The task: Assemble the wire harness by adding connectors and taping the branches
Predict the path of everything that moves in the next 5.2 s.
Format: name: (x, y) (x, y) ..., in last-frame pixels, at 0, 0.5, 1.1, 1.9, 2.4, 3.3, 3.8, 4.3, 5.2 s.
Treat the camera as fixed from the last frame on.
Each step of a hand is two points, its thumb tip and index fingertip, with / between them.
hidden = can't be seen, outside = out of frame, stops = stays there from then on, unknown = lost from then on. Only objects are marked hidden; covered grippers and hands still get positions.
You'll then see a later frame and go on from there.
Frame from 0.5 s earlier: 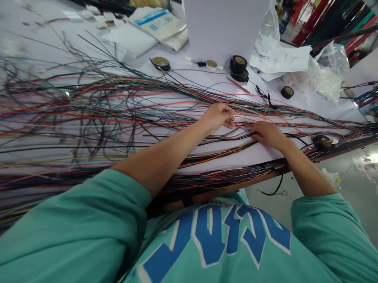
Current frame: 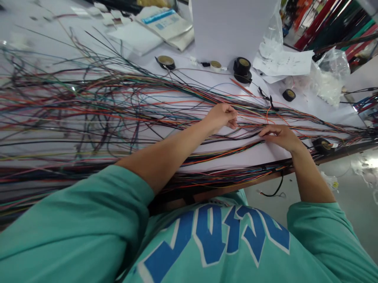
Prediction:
white connector with thin yellow and orange leads: (236, 116) (235, 116) (235, 114) hidden hidden (233, 120) (232, 126) (235, 126) (240, 126)
black branch wire with metal terminal: hidden hidden hidden (251, 126) (247, 128) (245, 129) (294, 102) (229, 135) (256, 132)
left hand: (239, 115)/(236, 115) (242, 117)/(237, 116) (241, 118)/(237, 116) (242, 123)/(241, 122) (246, 126)/(245, 123) (238, 128)/(234, 127) (239, 131)/(231, 127) (237, 130)/(236, 128) (246, 128)/(239, 126)
right hand: (263, 138)/(259, 139) (257, 138)/(252, 142) (247, 137)/(245, 141) (255, 132)/(254, 129) (248, 136)/(250, 135) (240, 137)/(242, 137) (281, 108)/(274, 113) (219, 137)/(212, 138) (254, 135)/(253, 140)

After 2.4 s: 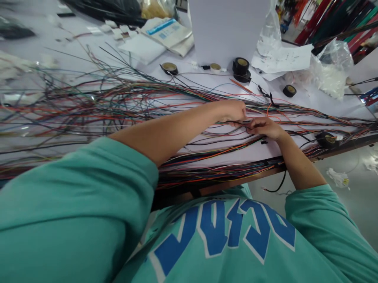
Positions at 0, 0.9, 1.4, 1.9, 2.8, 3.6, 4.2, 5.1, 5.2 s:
white connector with thin yellow and orange leads: hidden (234, 118) (233, 124) (236, 124) (241, 123) stops
black branch wire with metal terminal: (248, 125) (247, 126) (291, 96) (229, 131) (256, 129) (252, 128) stops
left hand: (248, 124)/(246, 120) (239, 125)/(236, 124) (241, 128)/(232, 125) (239, 127)/(237, 126) (246, 125)/(240, 123) (246, 128)/(238, 125) (245, 127)/(238, 125) (248, 128)/(240, 127) (248, 128)/(240, 126)
right hand: (250, 133)/(251, 132) (242, 134)/(243, 134) (279, 102)/(273, 108) (221, 133)/(214, 135) (255, 131)/(254, 136) (249, 128)/(249, 134) (247, 128)/(242, 131) (249, 128)/(246, 134) (248, 129)/(245, 135)

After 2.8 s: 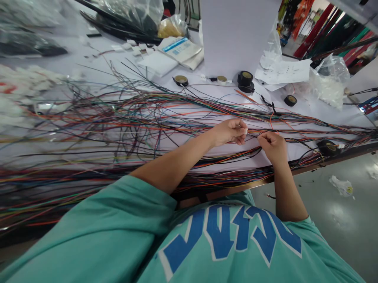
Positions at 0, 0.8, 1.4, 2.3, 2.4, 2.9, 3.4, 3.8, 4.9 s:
white connector with thin yellow and orange leads: (246, 130) (245, 132) (244, 131) (247, 133) (247, 133) (253, 127) (263, 119) (293, 112) (316, 102)
black branch wire with metal terminal: (260, 136) (255, 135) (252, 135) (254, 134) (254, 135) (260, 133) (276, 128) (293, 136) (297, 124)
left hand: (251, 132)/(245, 130) (250, 135)/(242, 133) (249, 135)/(243, 133) (252, 135)/(244, 134) (252, 135)/(244, 134) (258, 125)/(248, 127) (263, 127)/(263, 121) (290, 124)/(287, 124) unknown
right hand: (259, 138)/(258, 143) (253, 135)/(252, 141) (251, 136)/(246, 138) (252, 136)/(250, 141) (252, 136)/(249, 141) (256, 131)/(252, 131) (271, 126)/(266, 124) (292, 118)/(285, 117) (310, 100)/(311, 104)

